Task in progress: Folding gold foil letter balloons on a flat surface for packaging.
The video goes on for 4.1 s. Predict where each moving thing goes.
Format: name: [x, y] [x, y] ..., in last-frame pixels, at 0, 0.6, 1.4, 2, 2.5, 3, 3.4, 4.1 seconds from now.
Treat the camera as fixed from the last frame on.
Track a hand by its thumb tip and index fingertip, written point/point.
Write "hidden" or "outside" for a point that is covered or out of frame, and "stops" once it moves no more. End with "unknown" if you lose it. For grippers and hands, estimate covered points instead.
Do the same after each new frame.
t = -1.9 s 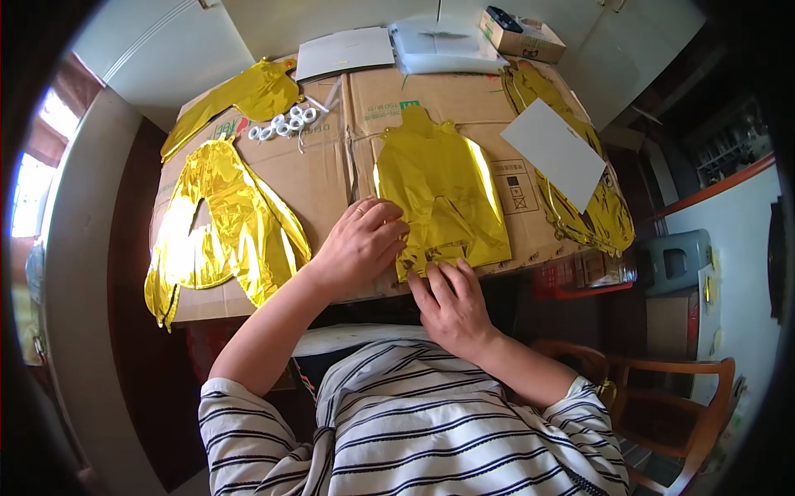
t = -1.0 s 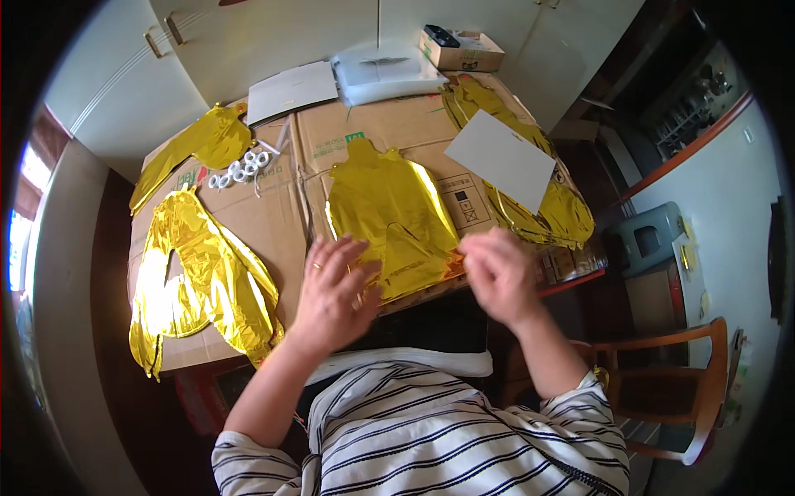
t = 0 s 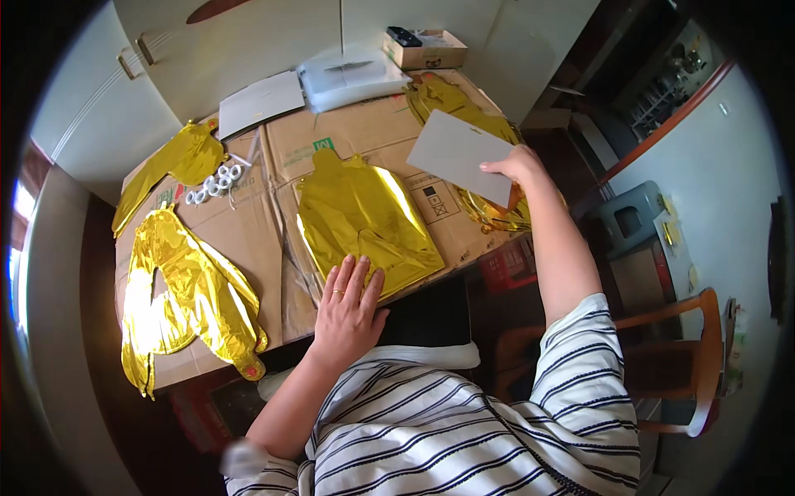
folded gold foil balloon: [363, 226] [360, 229] [364, 226] [366, 232] [378, 247] [368, 253] [363, 247] [368, 254]
white backing card: [462, 156] [459, 156] [488, 240] [444, 285] [417, 323] [408, 328] [393, 328] [398, 327]
left hand: [382, 313]/[381, 270] [377, 310]/[378, 273] [369, 300]/[373, 270] [387, 314]/[382, 273] [341, 344]/[333, 335] [345, 333]/[330, 331] [341, 326]/[325, 312] [342, 332]/[328, 310]
right hand: [488, 169]/[504, 155] [489, 165]/[496, 152] [511, 201]/[512, 190] [449, 229]/[441, 211] [439, 250]/[442, 220] [436, 252]/[436, 231] [410, 280]/[406, 247] [451, 270]/[459, 269]

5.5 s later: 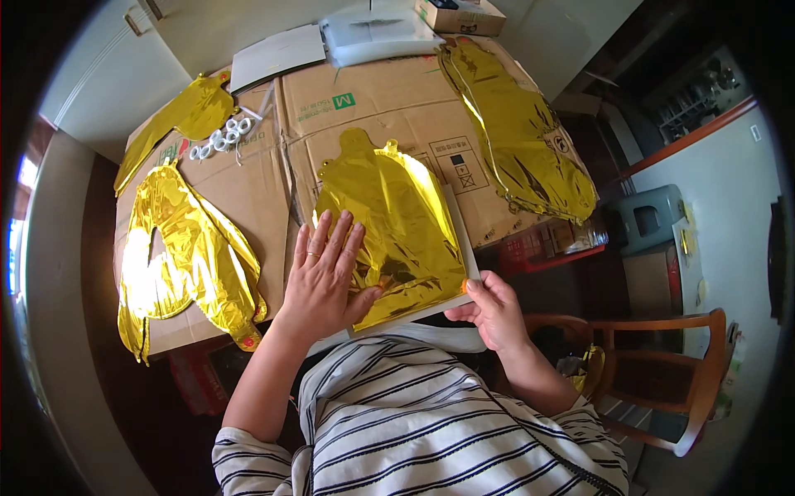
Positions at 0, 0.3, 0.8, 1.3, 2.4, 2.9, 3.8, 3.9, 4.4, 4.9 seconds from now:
folded gold foil balloon: [388, 231] [388, 228] [390, 227] [389, 224] [386, 223] [390, 257] [388, 227] [388, 226] stops
left hand: [378, 288]/[356, 224] [376, 285]/[356, 220] [365, 279]/[344, 234] [387, 286]/[351, 224] [381, 280]/[351, 224] [427, 223]/[445, 205] [332, 218]/[335, 203] [335, 255]/[337, 237] [347, 256]/[341, 230] [348, 245]/[347, 228]
right hand: [471, 277]/[462, 281] [479, 262]/[486, 244] [452, 211]/[456, 195] [430, 190]/[442, 193] [453, 250]/[453, 230] [454, 253]/[453, 227] [459, 255]/[452, 230] [460, 254]/[452, 230] [461, 250]/[454, 229] [448, 217]/[438, 197]

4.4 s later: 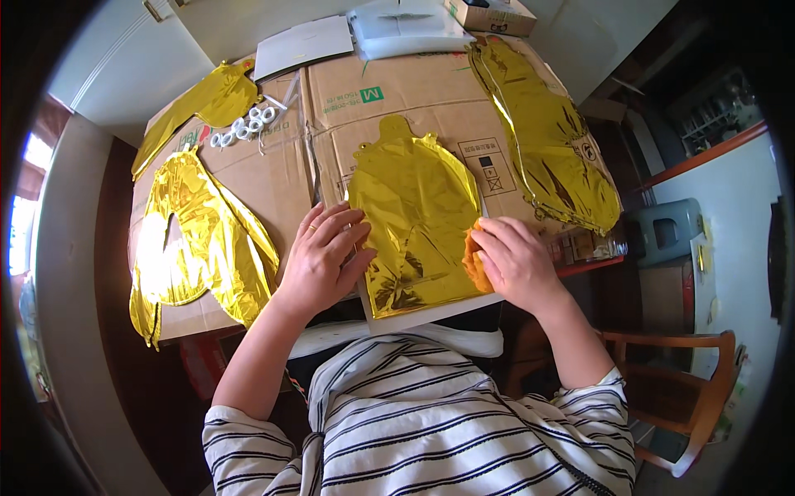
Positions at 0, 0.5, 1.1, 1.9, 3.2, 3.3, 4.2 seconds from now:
folded gold foil balloon: [414, 221] [416, 220] [413, 225] [433, 265] [393, 304] [396, 305] [395, 336]
white backing card: [435, 314] [442, 309] [441, 315] [444, 362] [408, 397] [408, 396] [407, 413]
left hand: [369, 254]/[365, 227] [371, 242]/[371, 225] [360, 317]/[360, 314] [389, 340]/[387, 341] [335, 304]/[337, 300] [338, 304]/[337, 297] [340, 344]/[334, 307]
right hand: [485, 255]/[479, 233] [473, 219]/[465, 199] [476, 224]/[464, 199] [507, 261]/[514, 246] [463, 284]/[457, 270] [464, 286]/[456, 268] [468, 319]/[459, 296]

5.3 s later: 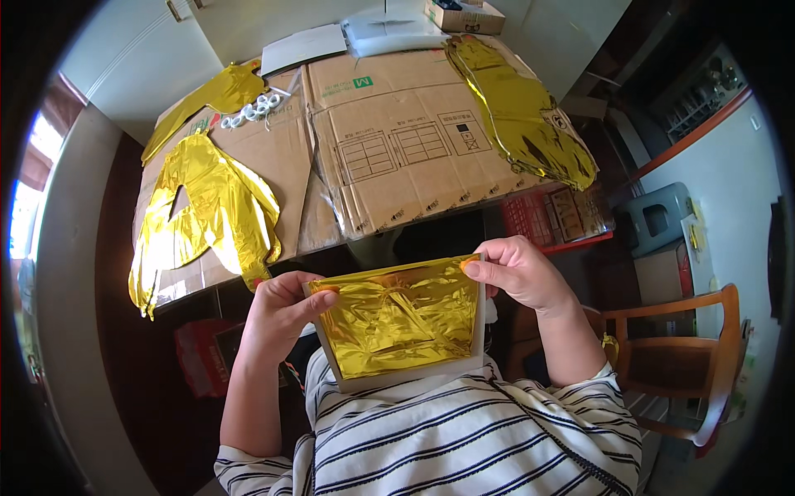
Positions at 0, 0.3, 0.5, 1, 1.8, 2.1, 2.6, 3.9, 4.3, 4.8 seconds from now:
folded gold foil balloon: [400, 316] [398, 311] [395, 306] [391, 305] [389, 298] [389, 298] [392, 299] [389, 147] [390, 154] [388, 139]
white backing card: [412, 373] [411, 369] [410, 366] [408, 365] [409, 360] [408, 360] [410, 366] [430, 218] [443, 208] [461, 196]
left hand: [330, 293]/[331, 284] [332, 285]/[330, 281] [331, 279]/[330, 276] [330, 277]/[331, 274] [329, 283]/[328, 271] [332, 284]/[329, 263] [331, 292]/[310, 241] [394, 200]/[361, 151] unknown
right hand: [464, 265]/[472, 283] [462, 260]/[474, 278] [458, 253]/[452, 246] [441, 251]/[424, 245] [440, 250]/[425, 253] [441, 252]/[430, 257] [460, 272]/[457, 224] [420, 118]/[445, 123] [423, 120]/[428, 122] [424, 121]/[426, 121]

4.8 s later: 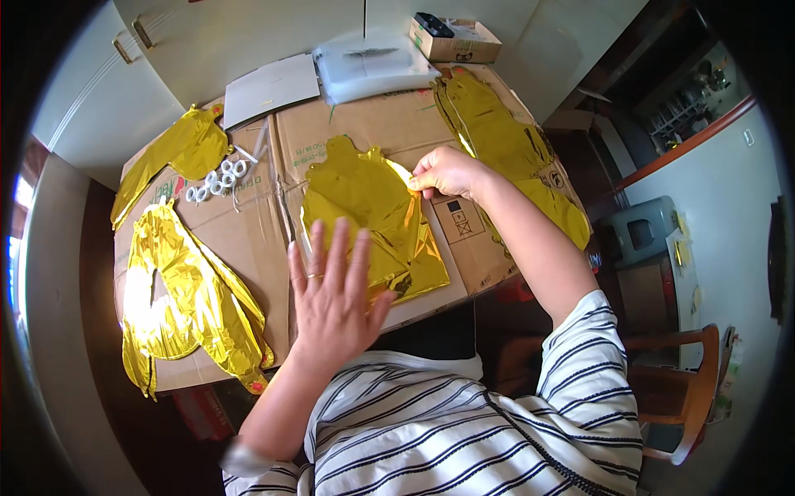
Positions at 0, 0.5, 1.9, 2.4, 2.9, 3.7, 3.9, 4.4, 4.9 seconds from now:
left hand: [391, 293]/[367, 232] [439, 309]/[438, 246] [440, 310]/[445, 251] [440, 309]/[447, 254] [440, 309]/[442, 246] [441, 309]/[442, 246] [442, 309]/[442, 247] [439, 311]/[445, 249] [442, 310]/[441, 243]
right hand: [409, 186]/[411, 185] [405, 183]/[409, 186] [408, 186]/[405, 179] [412, 181]/[409, 168] [429, 189]/[440, 192] [404, 190]/[414, 193] [404, 189]/[411, 191] [408, 188]/[416, 185] [455, 264]/[455, 259]

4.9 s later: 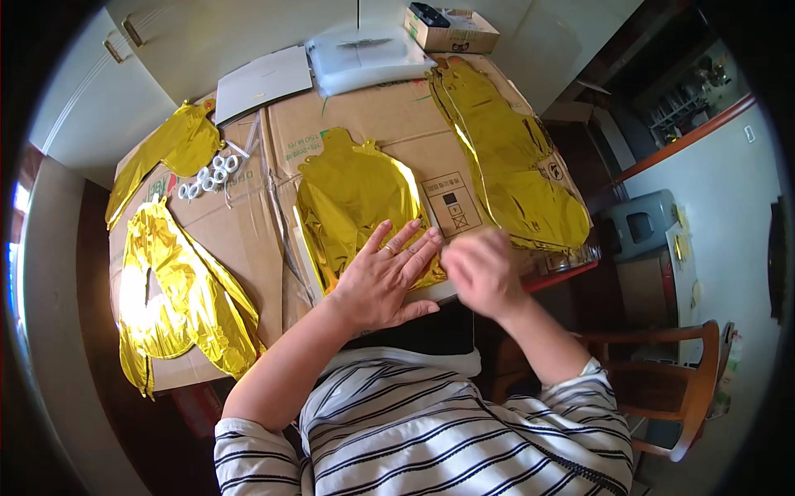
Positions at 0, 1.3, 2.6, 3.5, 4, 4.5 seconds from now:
folded gold foil balloon: [360, 211] [371, 235] [358, 231] [351, 230] [358, 233] [360, 236]
left hand: [437, 305]/[435, 237] [394, 187]/[409, 166] [325, 272]/[318, 253] [331, 291]/[314, 236] [337, 290]/[308, 232] [336, 351]/[338, 350]
right hand: [451, 258]/[450, 253] [434, 305]/[430, 279] [436, 286]/[434, 275] [403, 276]/[398, 225] [409, 279]/[405, 226] [420, 316]/[415, 259]

